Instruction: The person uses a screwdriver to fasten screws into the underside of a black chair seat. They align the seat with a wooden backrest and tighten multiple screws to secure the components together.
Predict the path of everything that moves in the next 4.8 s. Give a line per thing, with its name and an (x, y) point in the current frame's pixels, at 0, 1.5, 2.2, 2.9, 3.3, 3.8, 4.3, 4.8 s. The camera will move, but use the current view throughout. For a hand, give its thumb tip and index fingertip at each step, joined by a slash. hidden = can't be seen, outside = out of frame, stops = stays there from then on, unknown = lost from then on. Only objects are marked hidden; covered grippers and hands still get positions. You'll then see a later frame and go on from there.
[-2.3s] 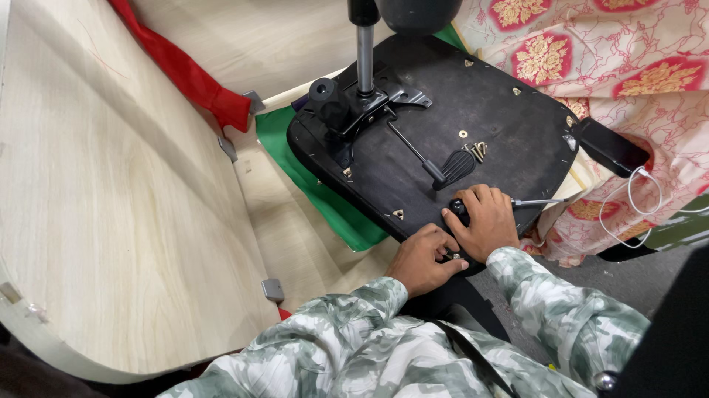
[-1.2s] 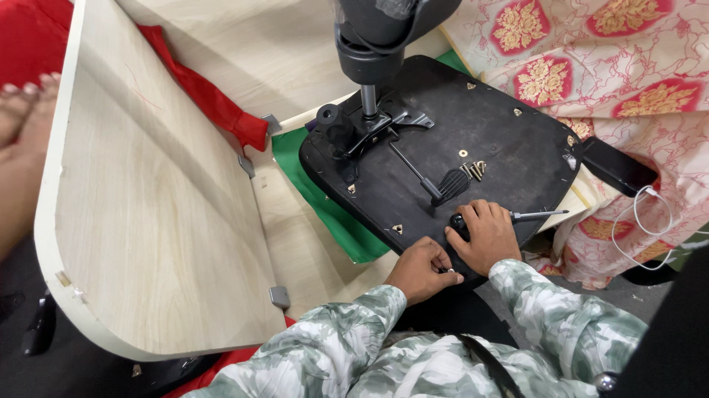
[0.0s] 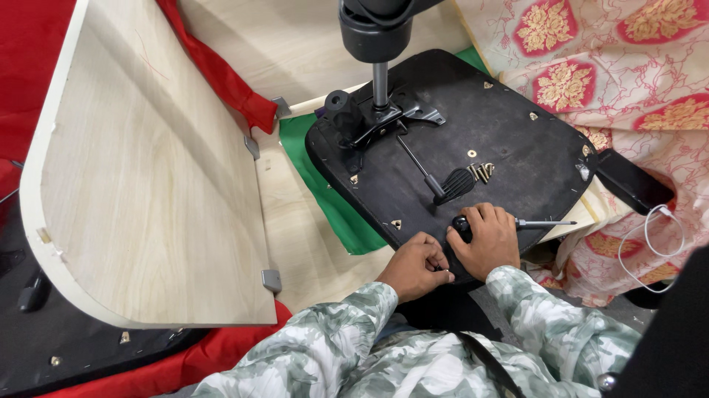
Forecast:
left hand: (452, 280)/(442, 273) (457, 277)/(442, 267) (458, 277)/(448, 269) (457, 279)/(455, 266) (458, 276)/(447, 269) (455, 279)/(455, 261) (450, 277)/(449, 267) (449, 278)/(449, 269)

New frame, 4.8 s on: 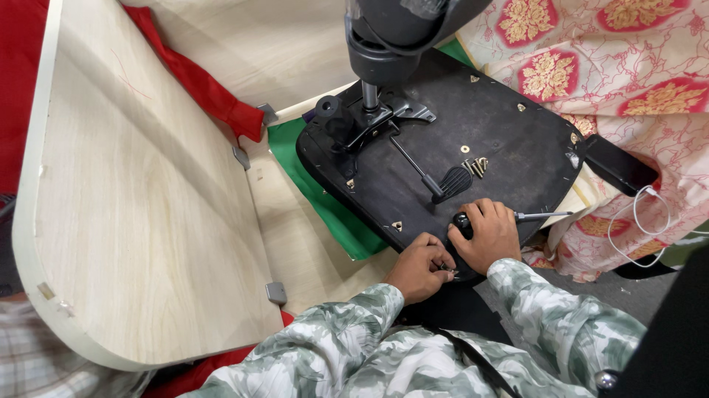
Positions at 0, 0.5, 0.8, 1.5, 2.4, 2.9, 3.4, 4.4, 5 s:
black-handled screwdriver: (512, 217) (510, 218) (513, 217) (515, 219) (513, 215) (510, 217) (506, 223) (477, 201) (476, 194)
small metal screw: (450, 272) (446, 270) (444, 268) (448, 270) (446, 267) (443, 267) (430, 263) (423, 266) (423, 264)
left hand: (452, 278)/(451, 269) (458, 278)/(445, 271) (456, 278)/(450, 272) (458, 280)/(445, 271) (456, 275)/(443, 266) (451, 276)/(439, 268) (437, 269)/(427, 263) (431, 272)/(418, 267) (429, 267)/(422, 260)
right hand: (452, 228)/(462, 210) (451, 228)/(461, 213) (455, 227)/(464, 211) (455, 227)/(464, 212) (453, 224)/(462, 212) (448, 224)/(458, 212) (440, 221)/(454, 207) (426, 227)/(431, 212) (426, 222)/(429, 205)

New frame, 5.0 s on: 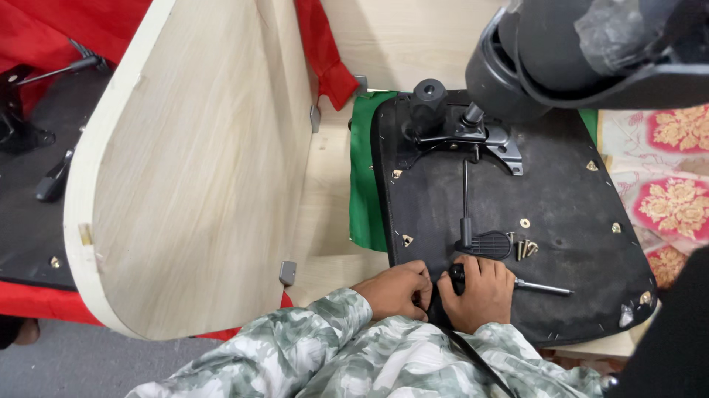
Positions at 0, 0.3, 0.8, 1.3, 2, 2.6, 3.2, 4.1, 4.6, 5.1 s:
black-handled screwdriver: (512, 282) (511, 278) (512, 283) (509, 289) (511, 297) (513, 299) (516, 299) stops
right hand: (446, 276)/(458, 262) (445, 274)/(458, 261) (447, 277)/(460, 265) (444, 280)/(458, 268) (444, 293)/(463, 274) (447, 296)/(464, 277) (450, 296)/(466, 278) (453, 298)/(470, 279) stops

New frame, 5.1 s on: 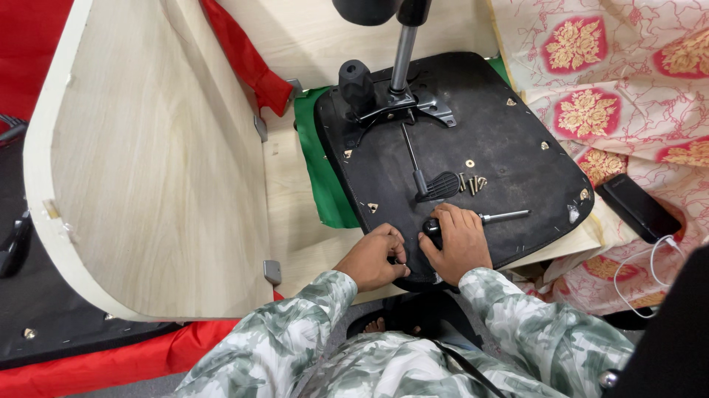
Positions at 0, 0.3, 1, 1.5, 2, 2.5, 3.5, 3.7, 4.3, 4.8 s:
black-handled screwdriver: (477, 219) (477, 218) (474, 219) (474, 217) (475, 218) (476, 219) (472, 214) (475, 213) (490, 209) (496, 204)
small metal screw: (397, 260) (397, 261) (398, 265) (398, 264) (395, 262) (399, 263) (388, 266) (393, 267) (406, 271) (417, 274)
left hand: (406, 274)/(396, 267) (405, 275)/(401, 267) (403, 278)/(399, 265) (405, 280)/(400, 268) (401, 275)/(399, 267) (406, 276)/(398, 264) (394, 272)/(384, 265) (395, 267)/(387, 266) (418, 276)/(409, 276) (421, 278)/(416, 273)
right hand: (422, 236)/(434, 214) (422, 236)/(433, 214) (420, 236)/(431, 214) (421, 236)/(431, 215) (420, 236)/(432, 215) (422, 237)/(433, 217) (424, 242)/(432, 218) (425, 240)/(433, 218) (444, 237)/(451, 216) (448, 233)/(455, 206)

